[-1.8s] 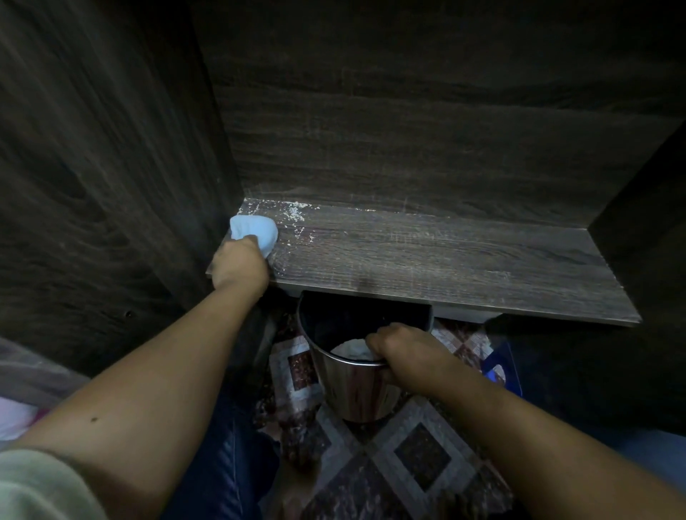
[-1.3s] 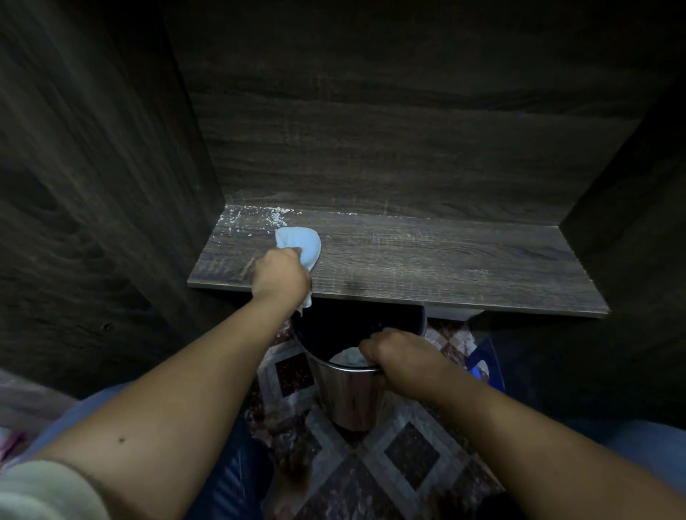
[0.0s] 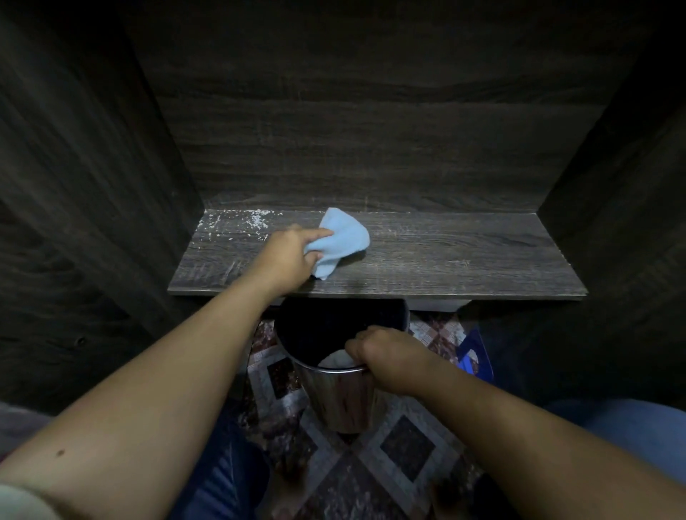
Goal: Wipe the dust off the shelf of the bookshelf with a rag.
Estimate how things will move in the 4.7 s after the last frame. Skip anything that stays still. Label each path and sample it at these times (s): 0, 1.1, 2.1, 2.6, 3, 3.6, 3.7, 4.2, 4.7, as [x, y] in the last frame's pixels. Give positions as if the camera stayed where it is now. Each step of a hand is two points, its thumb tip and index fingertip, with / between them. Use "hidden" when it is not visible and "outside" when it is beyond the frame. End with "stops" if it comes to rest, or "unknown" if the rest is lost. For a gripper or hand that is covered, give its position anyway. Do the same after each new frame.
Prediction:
light blue rag: [339, 240] [349, 246] [358, 281] [359, 278] [351, 272] [254, 210] [229, 203] [197, 196] [205, 200]
shiny metal trash bin: [341, 365] [354, 369] [358, 368] [357, 367] [350, 366] [337, 349] [332, 346] [322, 351] [323, 347]
left hand: [317, 253]/[328, 231] [328, 262]/[341, 238] [354, 272]/[357, 265] [350, 273]/[348, 269] [342, 275]/[340, 264] [248, 220]/[246, 202] [229, 219]/[227, 201] [199, 226]/[202, 210] [210, 221]/[204, 210]
right hand: [364, 358]/[351, 350] [373, 364]/[362, 356] [378, 360]/[369, 354] [376, 362]/[369, 354] [374, 357]/[363, 351] [354, 340]/[345, 334] [349, 339]/[340, 331] [343, 345]/[326, 333] [346, 352]/[330, 336]

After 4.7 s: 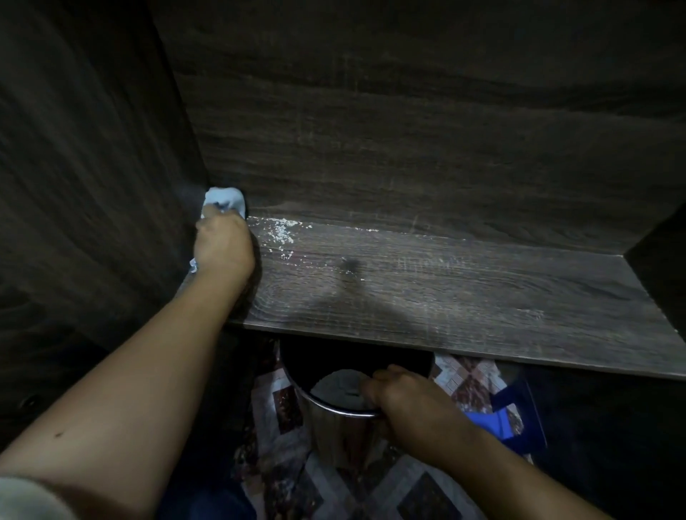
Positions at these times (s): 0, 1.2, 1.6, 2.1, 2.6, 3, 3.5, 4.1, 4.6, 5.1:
light blue rag: [223, 204] [364, 230] [408, 258] [345, 239] [345, 259] [342, 230] [339, 251] [340, 258] [355, 267] [383, 311]
shiny metal trash bin: [352, 405] [379, 413] [383, 422] [386, 421] [396, 433] [399, 437] [400, 436] [390, 431] [388, 434] [384, 440]
left hand: [226, 229]/[221, 215] [345, 248]/[365, 238] [375, 270]/[400, 263] [323, 246]/[333, 227] [347, 293]/[331, 255] [316, 267]/[333, 228] [325, 278]/[329, 245] [328, 280]/[328, 254] [339, 289]/[344, 263] [364, 333]/[375, 315]
right hand: [381, 417]/[360, 391] [406, 412]/[390, 399] [413, 420]/[397, 405] [412, 414]/[399, 402] [428, 426]/[411, 417] [424, 434]/[415, 423] [426, 431]/[416, 423] [422, 429]/[404, 411] [417, 426]/[394, 410] [416, 434]/[395, 420]

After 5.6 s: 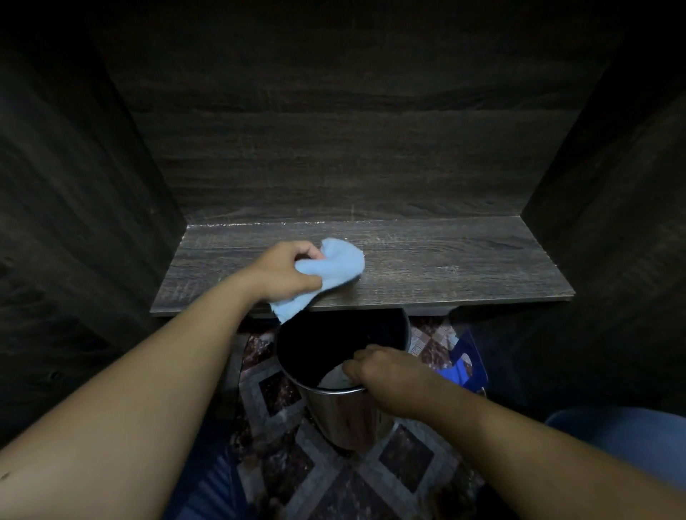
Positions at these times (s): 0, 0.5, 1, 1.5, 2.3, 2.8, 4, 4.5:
light blue rag: [330, 267] [342, 257] [360, 287] [355, 254] [375, 260] [383, 300] [368, 308] [350, 265]
shiny metal trash bin: [344, 382] [353, 377] [357, 378] [365, 379] [376, 376] [373, 382] [370, 390] [367, 392]
left hand: [319, 283]/[325, 266] [324, 282]/[331, 263] [339, 305]/[353, 290] [337, 271]/[346, 255] [346, 268]/[367, 254] [350, 306]/[380, 294] [360, 324]/[367, 301] [343, 296]/[344, 262]
right hand: [367, 371]/[349, 365] [375, 367]/[359, 360] [379, 369]/[363, 363] [384, 370]/[370, 363] [391, 370]/[380, 361] [395, 374]/[381, 371] [390, 381]/[376, 374] [389, 384]/[372, 374]

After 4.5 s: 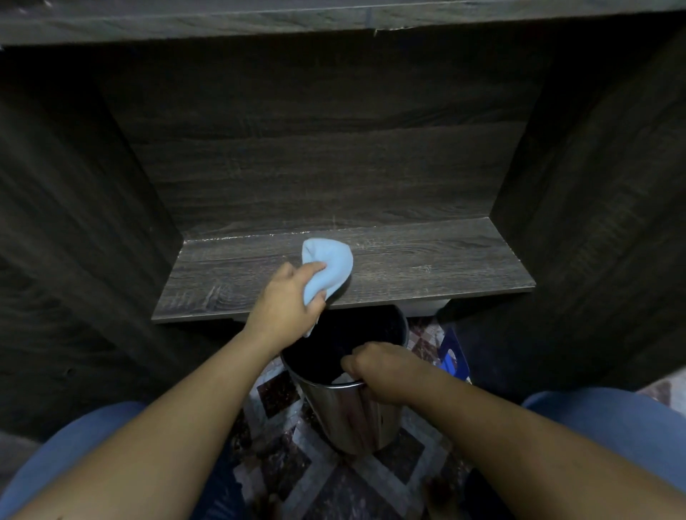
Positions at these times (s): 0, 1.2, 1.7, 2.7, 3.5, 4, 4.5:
light blue rag: [327, 268] [326, 263] [329, 270] [206, 221] [187, 234] [273, 242] [200, 215]
shiny metal trash bin: [347, 382] [350, 374] [344, 372] [306, 357] [310, 358] [336, 363] [324, 360]
left hand: [321, 295]/[322, 266] [311, 283]/[316, 257] [310, 281]/[311, 268] [211, 244]/[203, 228] [192, 249]/[187, 249] [255, 259]/[271, 252] [193, 240]/[195, 223]
right hand: [367, 373]/[352, 365] [369, 364]/[353, 357] [359, 359]/[344, 353] [317, 348]/[308, 343] [318, 357]/[296, 345] [345, 361]/[337, 354] [339, 354]/[329, 348]

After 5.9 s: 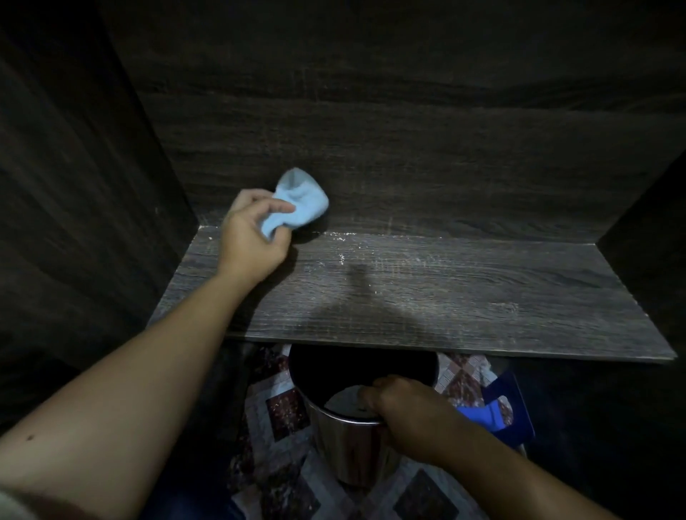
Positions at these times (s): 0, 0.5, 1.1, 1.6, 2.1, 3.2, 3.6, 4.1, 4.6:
light blue rag: [298, 202] [303, 227] [317, 189] [337, 232] [343, 202] [354, 201] [365, 233] [363, 258] [280, 238]
shiny metal trash bin: [359, 415] [372, 417] [368, 418] [373, 420] [376, 421] [383, 422] [385, 424] [382, 431] [396, 428]
left hand: [280, 227]/[292, 212] [276, 246]/[284, 238] [297, 210]/[298, 201] [306, 248]/[316, 240] [311, 223]/[323, 220] [326, 219]/[335, 212] [330, 248]/[359, 243] [325, 264]/[350, 265] [280, 264]/[284, 243]
right hand: [379, 410]/[359, 393] [390, 409]/[364, 393] [389, 412]/[368, 395] [394, 416]/[372, 399] [397, 417]/[374, 400] [402, 418]/[384, 401] [403, 420]/[383, 405] [399, 427]/[387, 415] [415, 427]/[403, 414]

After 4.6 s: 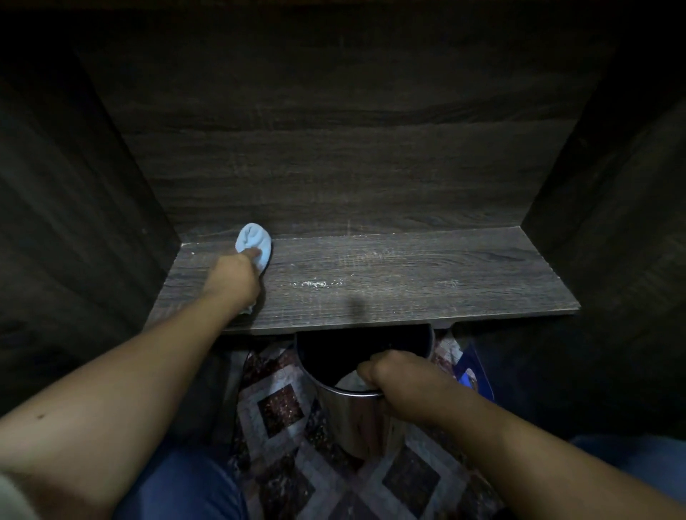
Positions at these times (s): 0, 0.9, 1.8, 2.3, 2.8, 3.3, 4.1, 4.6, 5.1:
light blue rag: [254, 246] [394, 302] [380, 301] [371, 277] [360, 310] [273, 254] [187, 243] [263, 252] [187, 233]
shiny metal trash bin: [363, 390] [376, 400] [373, 404] [372, 414] [373, 408] [340, 399] [323, 391] [334, 395] [326, 387]
left hand: [256, 268]/[259, 250] [370, 309]/[395, 308] [363, 316]/[382, 302] [350, 318]/[369, 293] [343, 332]/[362, 317] [282, 280]/[280, 255] [187, 265]/[186, 246] [261, 273]/[265, 255] [194, 253]/[183, 242]
right hand: [379, 387]/[369, 378] [393, 392]/[380, 382] [393, 397]/[382, 391] [394, 407]/[380, 397] [389, 400]/[380, 393] [356, 393]/[347, 388] [337, 388]/[322, 376] [345, 391]/[337, 384] [345, 384]/[329, 374]

